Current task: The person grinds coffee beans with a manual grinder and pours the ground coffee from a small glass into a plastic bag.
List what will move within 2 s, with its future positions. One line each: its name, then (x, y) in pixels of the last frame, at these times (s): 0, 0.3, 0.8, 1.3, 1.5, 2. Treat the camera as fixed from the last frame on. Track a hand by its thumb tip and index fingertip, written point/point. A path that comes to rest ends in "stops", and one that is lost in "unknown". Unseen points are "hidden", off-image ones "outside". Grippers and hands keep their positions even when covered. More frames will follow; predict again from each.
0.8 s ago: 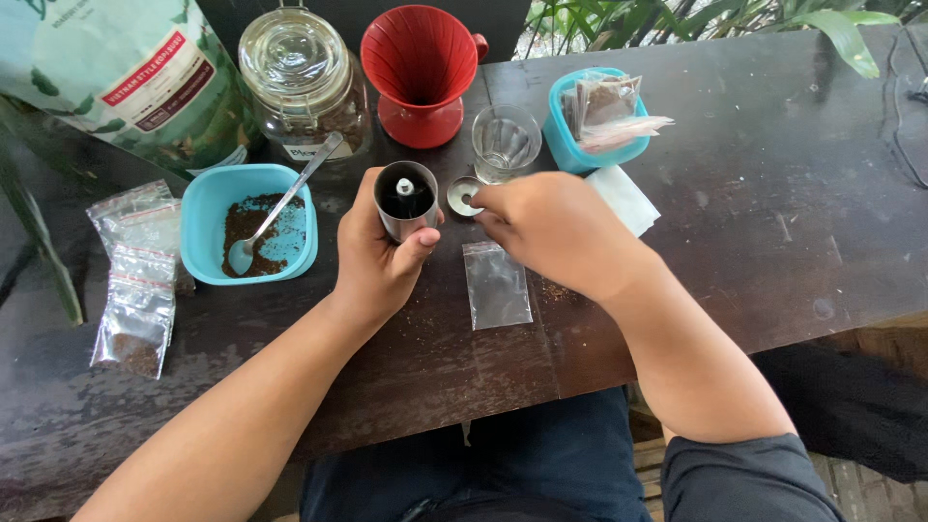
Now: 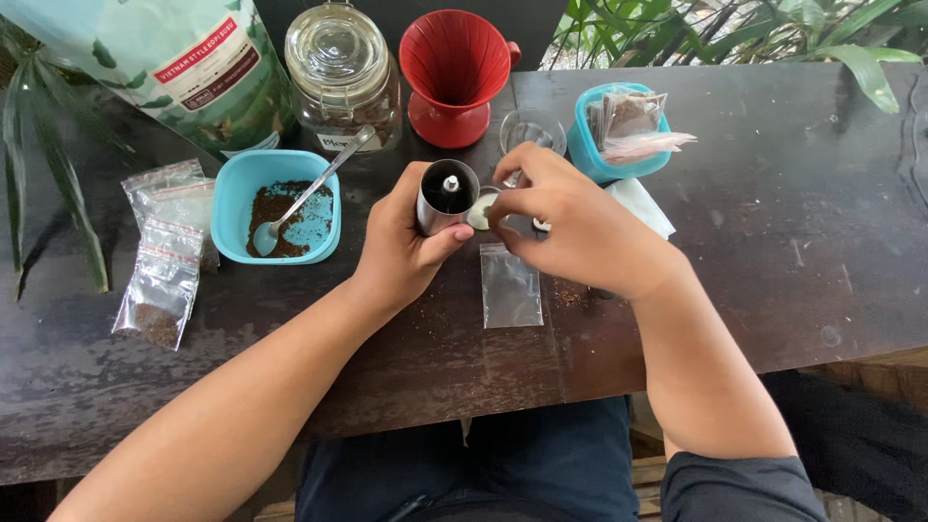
steel manual coffee grinder body: (447, 199) (447, 199) (459, 216) stops
left hand: (473, 226)/(452, 186) (475, 226)/(457, 186) (493, 244)/(476, 200) (497, 250)/(482, 212) (495, 247)/(480, 209) (493, 254)/(486, 201)
right hand: (500, 229)/(492, 222) (500, 239)/(497, 228) (489, 238)/(510, 147) (485, 238)/(495, 156) (489, 232)/(494, 153) (484, 238)/(486, 162)

